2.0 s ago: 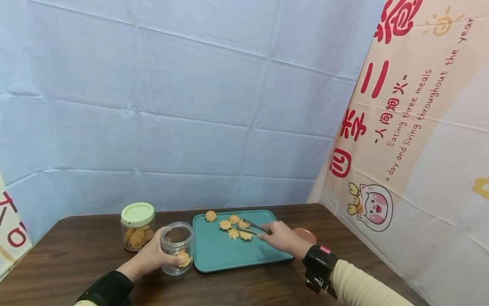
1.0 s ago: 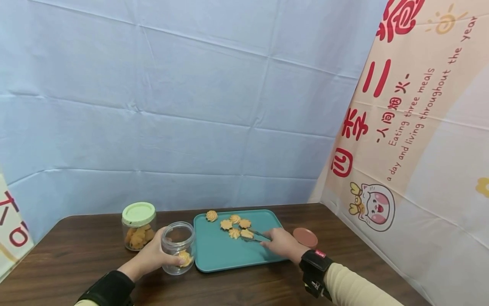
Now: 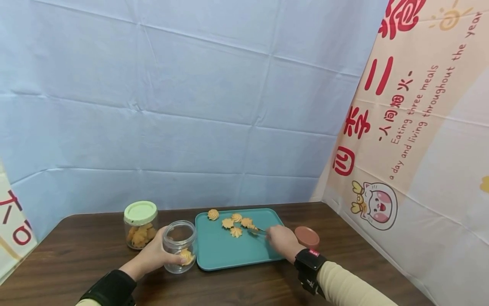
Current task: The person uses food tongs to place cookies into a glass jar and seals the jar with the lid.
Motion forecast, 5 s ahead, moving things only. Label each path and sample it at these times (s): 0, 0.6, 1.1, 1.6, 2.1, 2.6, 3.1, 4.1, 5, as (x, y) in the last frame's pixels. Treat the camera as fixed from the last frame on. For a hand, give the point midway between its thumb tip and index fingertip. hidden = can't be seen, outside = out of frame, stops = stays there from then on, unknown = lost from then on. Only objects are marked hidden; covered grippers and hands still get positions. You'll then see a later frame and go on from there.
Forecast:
metal food tongs: (261, 232) (257, 226) (246, 225) (230, 223) (214, 223) (196, 226) (201, 221) (232, 224) (247, 229)
flower-shaped butter cookie: (253, 229) (246, 223) (235, 220) (219, 219) (202, 220) (184, 223) hidden hidden hidden
right hand: (272, 238) (266, 231) (256, 229) (242, 227) (227, 228) (210, 232) (214, 227) (240, 228) (255, 233)

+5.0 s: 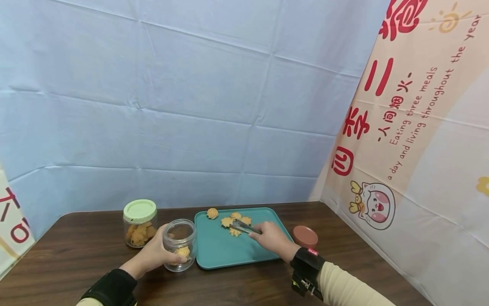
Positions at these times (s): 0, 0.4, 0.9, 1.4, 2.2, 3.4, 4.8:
metal food tongs: (246, 228) (246, 230) (246, 231) (246, 231) (247, 232) (245, 231) (233, 222)
flower-shaped butter cookie: (235, 231) (235, 231) (235, 231) (235, 231) (236, 229) (236, 228) (223, 218)
right hand: (255, 232) (256, 235) (255, 237) (255, 241) (254, 239) (254, 238) (245, 230)

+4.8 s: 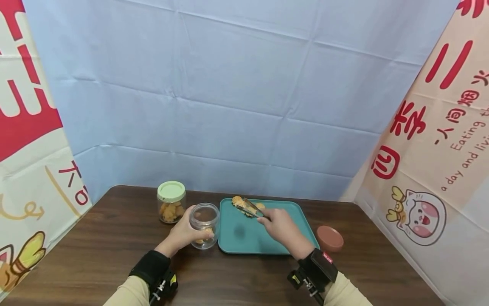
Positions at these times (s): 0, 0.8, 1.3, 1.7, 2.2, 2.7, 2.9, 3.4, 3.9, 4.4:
metal food tongs: (253, 210) (230, 212) (219, 216) (216, 216) (247, 210) (258, 212) (261, 213) (268, 216) (272, 218) (273, 219)
flower-shaped butter cookie: (243, 205) (217, 207) (207, 210) hidden hidden hidden hidden hidden hidden hidden
right hand: (263, 220) (240, 217) (230, 220) (229, 217) (257, 214) (267, 214) (270, 215) (278, 220) (281, 223) (283, 228)

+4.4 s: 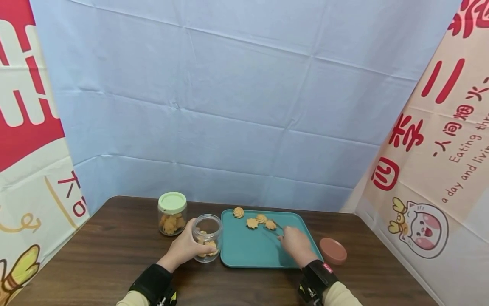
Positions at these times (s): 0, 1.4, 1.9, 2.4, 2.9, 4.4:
metal food tongs: (276, 229) (281, 227) (280, 227) (271, 226) (257, 224) (228, 225)
flower-shaped butter cookie: (270, 224) (275, 223) (271, 221) (262, 218) (247, 217) (218, 218)
right hand: (285, 239) (294, 238) (287, 234) (279, 233) (266, 231) (237, 233)

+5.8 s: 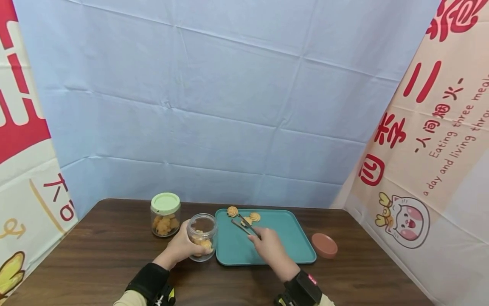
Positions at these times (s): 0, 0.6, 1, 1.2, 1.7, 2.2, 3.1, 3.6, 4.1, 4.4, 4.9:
metal food tongs: (245, 225) (254, 231) (254, 230) (253, 230) (253, 229) (253, 226) (258, 225) (255, 227) (240, 223) (232, 222) (217, 224)
flower-shaped butter cookie: (246, 221) (246, 221) (246, 221) (246, 221) (245, 221) (248, 221) (251, 219) (246, 219) (231, 217) (222, 213) (208, 217)
right hand: (253, 232) (261, 236) (263, 235) (263, 235) (260, 237) (264, 233) (266, 233) (263, 232) (252, 230) (243, 229) (228, 231)

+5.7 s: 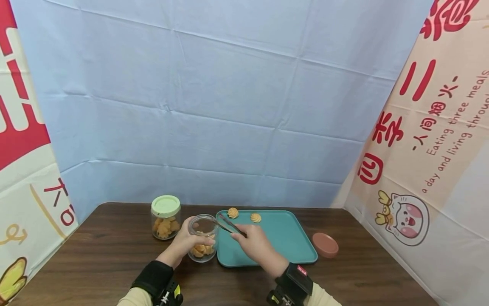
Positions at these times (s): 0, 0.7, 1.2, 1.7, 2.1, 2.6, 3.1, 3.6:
metal food tongs: (230, 224) (247, 224) (258, 227) (261, 229) (263, 229) (264, 231) (265, 232) (263, 228)
right hand: (236, 230) (256, 231) (266, 232) (270, 233) (272, 234) (275, 240) (276, 241) (275, 236)

